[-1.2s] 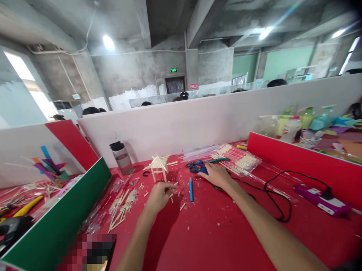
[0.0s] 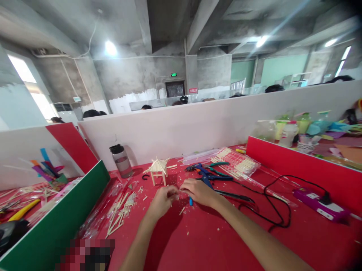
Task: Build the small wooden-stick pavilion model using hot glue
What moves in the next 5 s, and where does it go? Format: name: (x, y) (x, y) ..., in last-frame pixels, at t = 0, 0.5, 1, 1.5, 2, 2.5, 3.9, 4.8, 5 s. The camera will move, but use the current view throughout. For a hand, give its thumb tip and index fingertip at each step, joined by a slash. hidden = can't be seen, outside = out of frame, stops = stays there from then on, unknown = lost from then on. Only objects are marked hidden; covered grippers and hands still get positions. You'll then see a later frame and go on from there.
short wooden stick: (181, 191) (182, 192) (180, 192) (176, 186) (175, 185) (177, 185) (178, 185) (179, 191) (182, 191)
left hand: (160, 194)/(164, 194) (154, 201)/(155, 201) (152, 202)/(156, 199) (160, 185)/(158, 183) (162, 185)/(157, 183) (161, 183)/(157, 182) (164, 186)/(159, 184) (160, 189)/(158, 187) (155, 197)/(157, 196)
right hand: (167, 188)/(164, 190) (169, 186)/(169, 188) (168, 187)/(168, 189) (161, 188)/(160, 188) (161, 190)/(158, 188) (163, 190)/(160, 185) (164, 189)/(161, 186) (164, 190)/(160, 184) (171, 181)/(167, 179)

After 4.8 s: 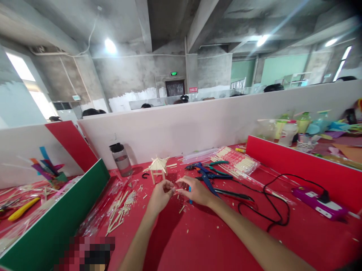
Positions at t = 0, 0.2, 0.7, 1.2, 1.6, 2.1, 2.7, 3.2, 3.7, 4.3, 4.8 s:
short wooden stick: (178, 190) (181, 189) (180, 190) (180, 185) (178, 187) (180, 186) (179, 183) (184, 178) (181, 182) (180, 182) (184, 179)
left hand: (160, 188)/(157, 186) (155, 196)/(157, 195) (152, 201)/(157, 201) (153, 201)/(157, 200) (158, 187)/(160, 188) (159, 188)/(160, 190) (155, 186)/(158, 188) (156, 184)/(158, 184) (159, 185)/(161, 188) (158, 185)/(159, 187) (156, 183)/(157, 184)
right hand: (163, 189)/(160, 182) (170, 180)/(167, 178) (167, 187)/(167, 189) (168, 179)/(166, 182) (166, 180)/(164, 182) (164, 181)/(165, 179) (159, 185)/(163, 182) (165, 178)/(169, 175) (162, 183)/(165, 180) (162, 182)/(164, 182) (165, 181)/(165, 177)

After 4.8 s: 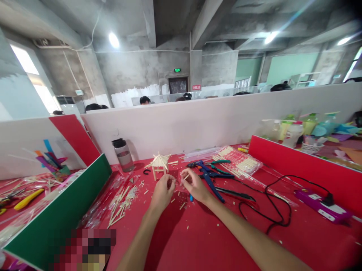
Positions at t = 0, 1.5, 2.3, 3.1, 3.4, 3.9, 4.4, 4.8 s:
left hand: (158, 180)/(158, 181) (162, 183)/(165, 178) (162, 183)/(167, 176) (163, 180)/(164, 181) (163, 179)/(164, 182) stops

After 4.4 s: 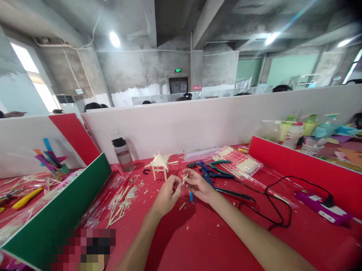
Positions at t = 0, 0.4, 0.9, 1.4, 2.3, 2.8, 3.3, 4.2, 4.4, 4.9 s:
left hand: (164, 182)/(164, 185) (164, 182)/(165, 184) (152, 173)/(151, 177) (156, 175)/(156, 175) (164, 182)/(165, 184) (162, 181)/(162, 183) (165, 181)/(165, 183) (163, 183)/(164, 184) (161, 180)/(162, 182) (164, 181)/(164, 182)
right hand: (169, 178)/(169, 171) (171, 180)/(169, 172) (170, 183)/(169, 178) (174, 178)/(175, 174) (169, 177)/(171, 174) stops

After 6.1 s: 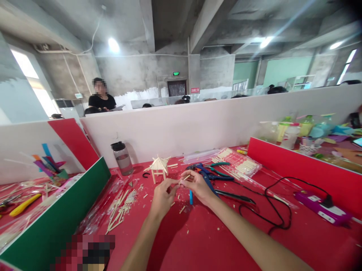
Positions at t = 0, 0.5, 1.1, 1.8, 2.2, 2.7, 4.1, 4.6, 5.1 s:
short wooden stick: (185, 178) (184, 177) (182, 178) (182, 180) (182, 181) (181, 182) (180, 184) stops
left hand: (162, 183)/(164, 181) (161, 184)/(164, 183) (162, 184)/(163, 185) (161, 187)/(164, 186) (165, 187)/(165, 189) (166, 186)/(162, 187) (167, 190)/(162, 191) stops
right hand: (166, 180)/(167, 175) (166, 180)/(168, 172) (166, 180)/(168, 175) (164, 183)/(167, 178) (165, 182)/(168, 178) (163, 183)/(166, 180) (163, 185)/(165, 183) stops

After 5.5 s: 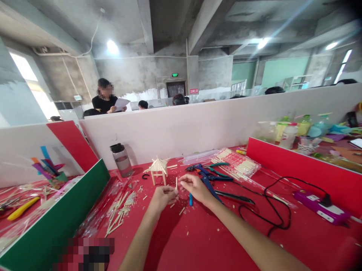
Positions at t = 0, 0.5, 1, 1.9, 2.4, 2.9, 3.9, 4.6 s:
light blue marker pen: (191, 199) (191, 199) (188, 190) (186, 182) (190, 187) (191, 186) (195, 179) (188, 186)
short wooden stick: (176, 184) (174, 182) (174, 181) (172, 180) (171, 180) (170, 180) (175, 181) (175, 182)
left hand: (165, 189)/(161, 192) (163, 187)/(160, 190) (162, 186)/(159, 189) (160, 185)/(157, 188) (159, 186)/(155, 188) (158, 185)/(155, 189) (163, 187)/(160, 191) (163, 187)/(160, 191)
right hand: (165, 181)/(164, 180) (174, 177)/(173, 176) (177, 192)/(173, 181) (170, 181)/(171, 182) (172, 189)/(175, 185) (179, 189)/(177, 182) (172, 177)/(169, 173) (164, 185)/(162, 186)

